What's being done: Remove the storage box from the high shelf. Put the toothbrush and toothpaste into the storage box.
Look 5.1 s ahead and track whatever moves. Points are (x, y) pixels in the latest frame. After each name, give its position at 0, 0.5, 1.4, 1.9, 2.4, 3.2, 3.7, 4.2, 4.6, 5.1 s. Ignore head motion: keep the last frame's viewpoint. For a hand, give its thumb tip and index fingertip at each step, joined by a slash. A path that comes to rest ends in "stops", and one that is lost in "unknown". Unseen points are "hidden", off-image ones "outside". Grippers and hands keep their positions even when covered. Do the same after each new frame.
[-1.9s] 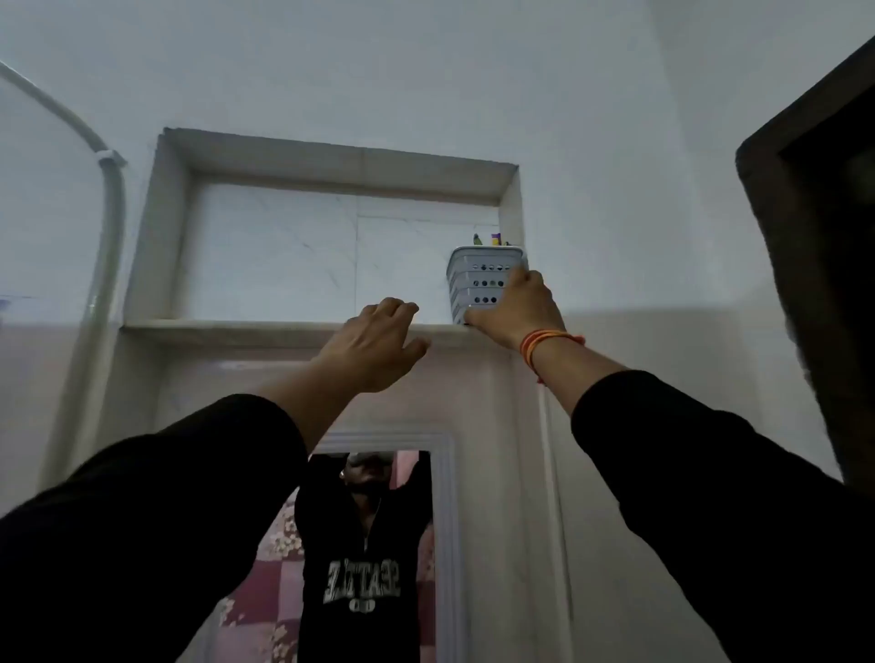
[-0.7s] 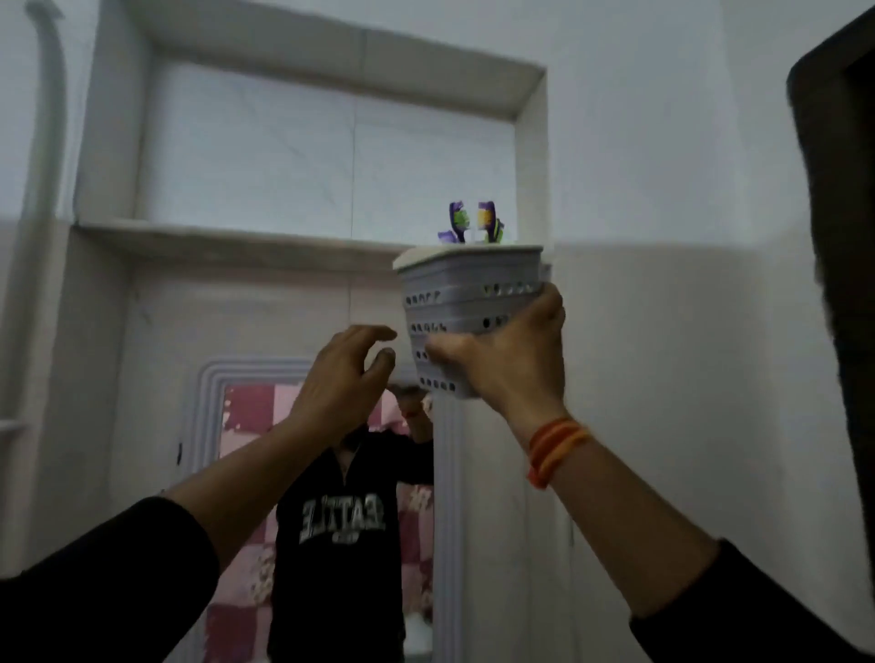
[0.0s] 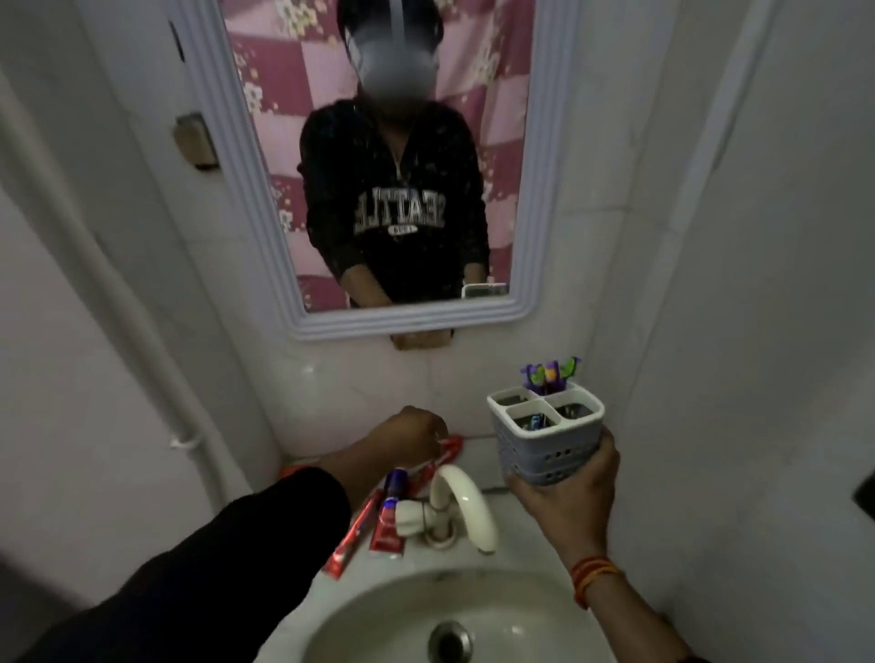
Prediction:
grey perforated storage box: (547, 432) (529, 500) (541, 520) (525, 508) (526, 507) (525, 512) (525, 507) (528, 513) (535, 518) (523, 504)
small red toothpaste tube: (435, 465) (450, 465) (512, 495) (554, 515) (556, 518) (549, 519) hidden hidden hidden hidden
small red toothpaste tube: (444, 444) (444, 444) (444, 444) (438, 441) (483, 415) hidden hidden hidden hidden hidden
red and purple toothpaste tube: (391, 514) (391, 514) (391, 514) (391, 514) (391, 514) (391, 514) (390, 505) (448, 445) (507, 509) (511, 514)
left hand: (436, 447)/(442, 436) (459, 460)/(462, 439) (539, 492)/(541, 480) (436, 465)/(441, 441) (480, 425)/(474, 409) (509, 454)/(501, 454) (418, 486)/(400, 477) (461, 457)/(480, 435) (521, 519)/(514, 487) (375, 500)/(370, 494)
right hand: (504, 478)/(587, 426) (484, 547)/(558, 494) (492, 559)/(548, 487) (497, 566)/(544, 494) (500, 573)/(542, 495) (505, 570)/(538, 501) (512, 562)/(532, 504) (498, 552)/(537, 502) (498, 555)/(535, 501) (497, 569)/(533, 496)

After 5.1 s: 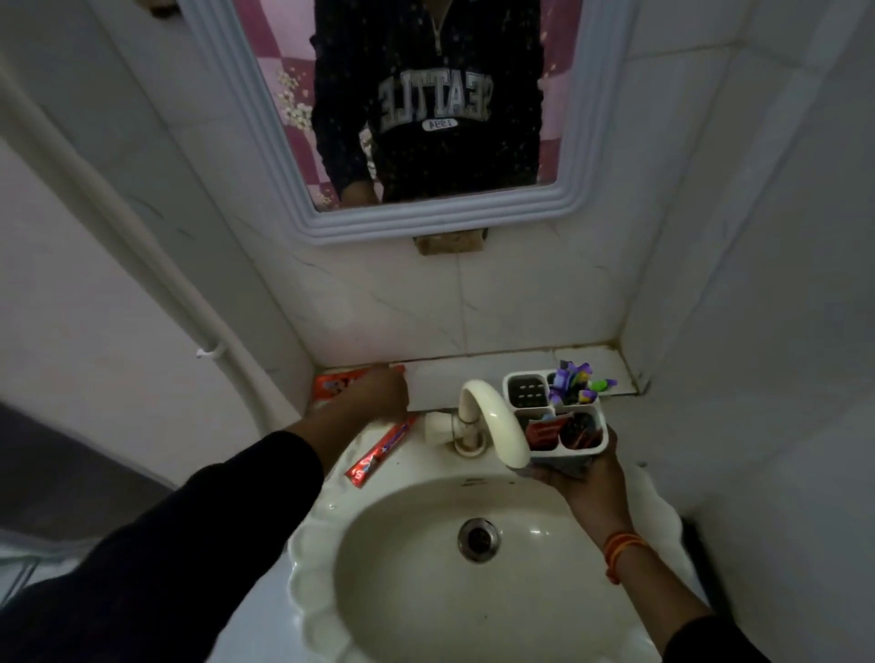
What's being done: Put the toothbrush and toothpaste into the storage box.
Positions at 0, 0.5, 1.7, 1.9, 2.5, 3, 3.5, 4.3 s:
slim red toothpaste tube: (380, 452) (411, 391) hidden hidden hidden hidden hidden hidden
short red toothpaste tube: hidden hidden (349, 402) (366, 395) (529, 374) (527, 399) hidden hidden
large red toothpaste tube: (349, 381) (349, 381) (349, 381) (349, 381) hidden hidden (365, 387) (526, 353)
left hand: (403, 411)/(399, 405) (437, 389)/(413, 367) (405, 398)/(394, 374) (397, 391)/(399, 380) (524, 374)/(520, 358) (426, 357)/(426, 346) (382, 391)/(378, 366) (520, 330)/(526, 317)
right hand: (525, 481)/(568, 414) (542, 479)/(566, 420) (547, 469)/(565, 421) (534, 462)/(564, 418) (531, 467)/(565, 419) (551, 438)/(565, 414) (555, 460)/(564, 425) (537, 468)/(562, 422)

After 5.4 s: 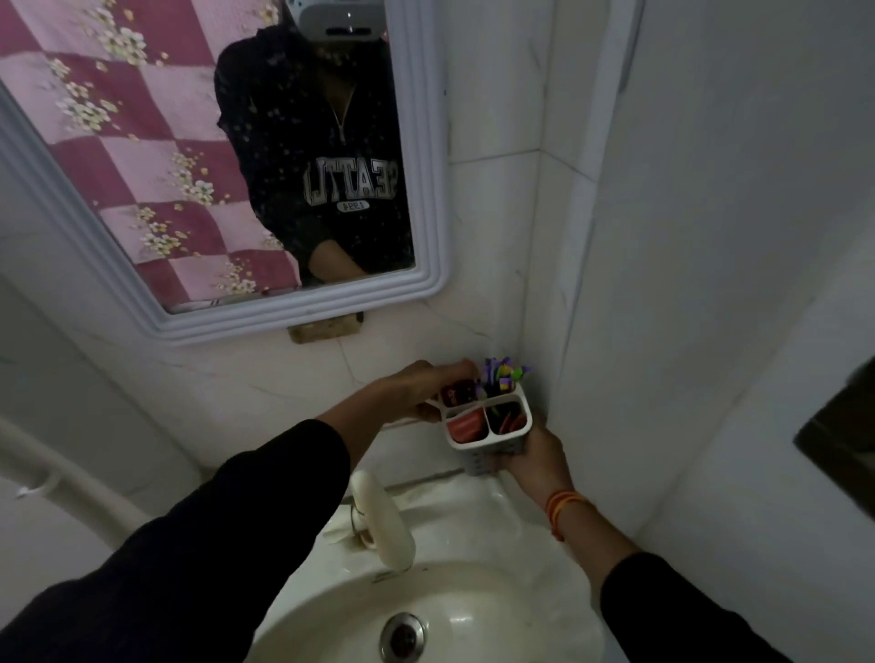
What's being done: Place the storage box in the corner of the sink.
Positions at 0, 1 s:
red and purple toothpaste tube: (468, 425) (483, 408)
large red toothpaste tube: (461, 392) (474, 364)
left hand: (481, 370)/(463, 393) (443, 355)/(441, 397)
right hand: (486, 460)/(507, 412) (511, 457)/(513, 444)

